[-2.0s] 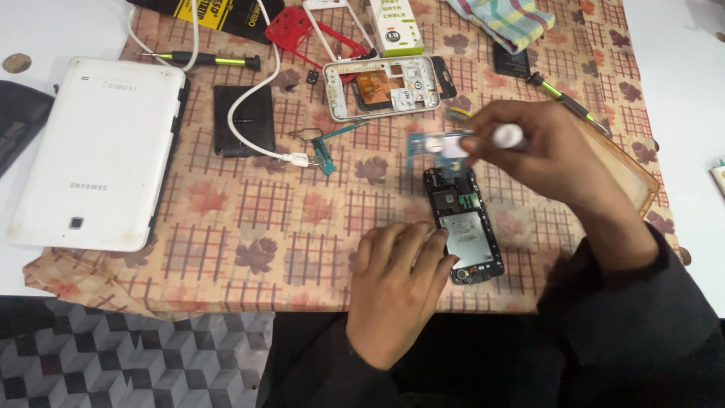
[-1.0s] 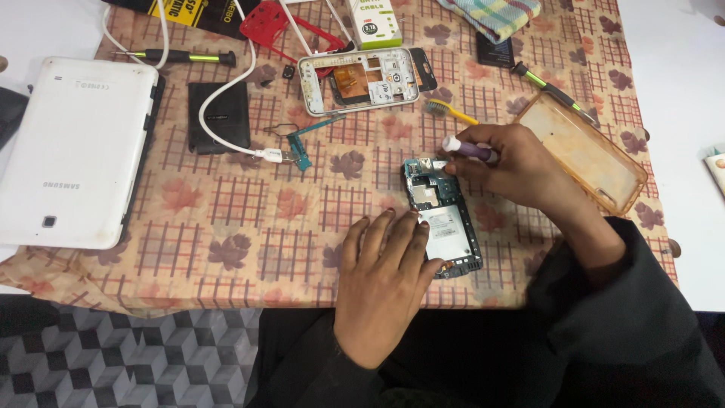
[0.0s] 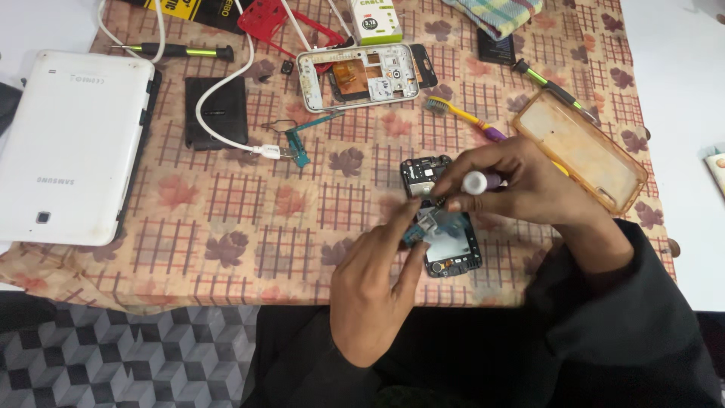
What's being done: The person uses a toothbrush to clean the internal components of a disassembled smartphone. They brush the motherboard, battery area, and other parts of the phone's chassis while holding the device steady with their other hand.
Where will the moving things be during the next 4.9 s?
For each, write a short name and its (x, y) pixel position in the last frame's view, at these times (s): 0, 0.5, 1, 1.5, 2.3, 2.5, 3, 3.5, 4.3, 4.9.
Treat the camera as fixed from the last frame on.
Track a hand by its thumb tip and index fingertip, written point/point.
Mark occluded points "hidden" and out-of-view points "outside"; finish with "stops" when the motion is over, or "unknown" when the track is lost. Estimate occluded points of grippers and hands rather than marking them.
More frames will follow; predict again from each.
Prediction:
teal phone motherboard: (432, 224) (417, 212) (392, 209) (390, 198) (378, 201) (379, 193) (372, 196) (374, 195) (376, 196) (347, 197)
yellow and purple toothbrush: (489, 131) (489, 131) (487, 119) (462, 201) (467, 134) (470, 157) (444, 189) (444, 189) (444, 205) (449, 176)
purple screwdriver with white cap: (489, 182) (485, 135) (447, 163) stops
left hand: (426, 246)/(412, 200) (399, 238)/(394, 210) (384, 230)/(367, 202) (388, 229)/(373, 227) (384, 229)/(354, 218) (377, 232)/(339, 203) (378, 233)/(330, 182) (378, 233)/(331, 183) (383, 237)/(332, 187) (369, 233)/(334, 184)
right hand: (457, 205)/(441, 189) (474, 148)/(473, 122) (496, 136)/(508, 127) (496, 205)/(497, 199) (498, 150)/(503, 143) (492, 163)/(498, 153) (468, 195)/(476, 182) (473, 191)/(481, 182) (471, 206)/(474, 196) (475, 180)/(482, 177)

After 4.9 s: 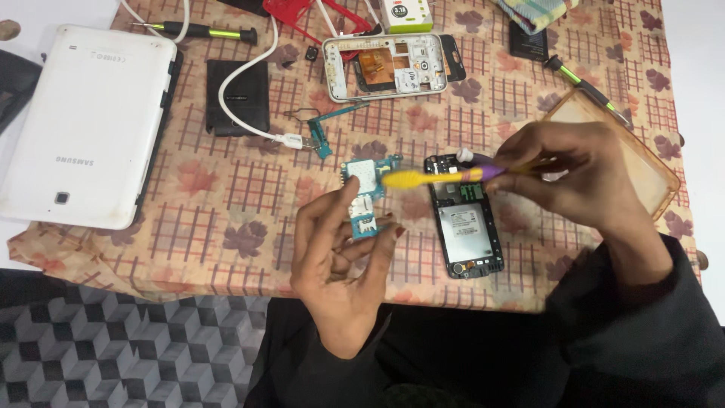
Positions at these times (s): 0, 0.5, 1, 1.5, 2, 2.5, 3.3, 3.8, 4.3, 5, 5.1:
teal phone motherboard: (368, 194) (377, 200) (385, 219) (385, 219) (384, 219) (382, 220) (381, 218) (378, 212) (385, 228) (395, 247) (396, 245)
yellow and purple toothbrush: (473, 175) (494, 120) (464, 168) (462, 180) (469, 189) (467, 195) (460, 182) (433, 203) (462, 204) (453, 217) (451, 204)
left hand: (389, 231)/(356, 180) (373, 227)/(350, 188) (392, 242)/(390, 198) (411, 236)/(365, 175) (414, 242)/(361, 187) (417, 241)/(357, 181) (417, 238)/(357, 175) (413, 239)/(331, 167) (400, 259)/(348, 167) (405, 281)/(376, 178) (405, 276)/(377, 177)
right hand: (499, 179)/(508, 177) (510, 138)/(519, 131) (494, 185)/(481, 170) (498, 195)/(479, 175) (503, 197)/(488, 180) (498, 199)/(487, 190) (493, 192)/(481, 183) (466, 210)/(454, 194) (494, 205)/(479, 192) (476, 224)/(465, 213) (479, 209)/(465, 196)

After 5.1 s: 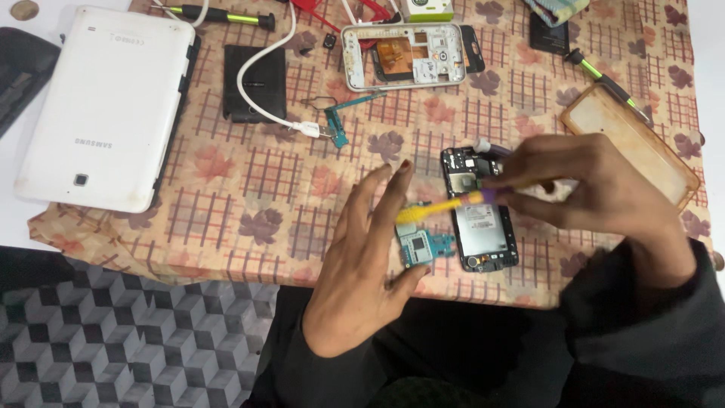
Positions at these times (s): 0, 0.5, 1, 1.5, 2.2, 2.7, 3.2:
yellow and purple toothbrush: (476, 198) (473, 217) (473, 217) (473, 217) (514, 300) (514, 262) (515, 256)
left hand: (425, 269)/(404, 166) (335, 290)/(293, 253) outside (432, 282)/(409, 189) (449, 301)/(424, 200) (437, 263)/(420, 225) (427, 254)/(414, 218)
right hand: (504, 205)/(490, 191) (539, 387)/(577, 349) (611, 371)/(606, 311) (540, 266)/(550, 242) (573, 331)/(555, 296) (556, 302)/(545, 273) (555, 304)/(544, 282)

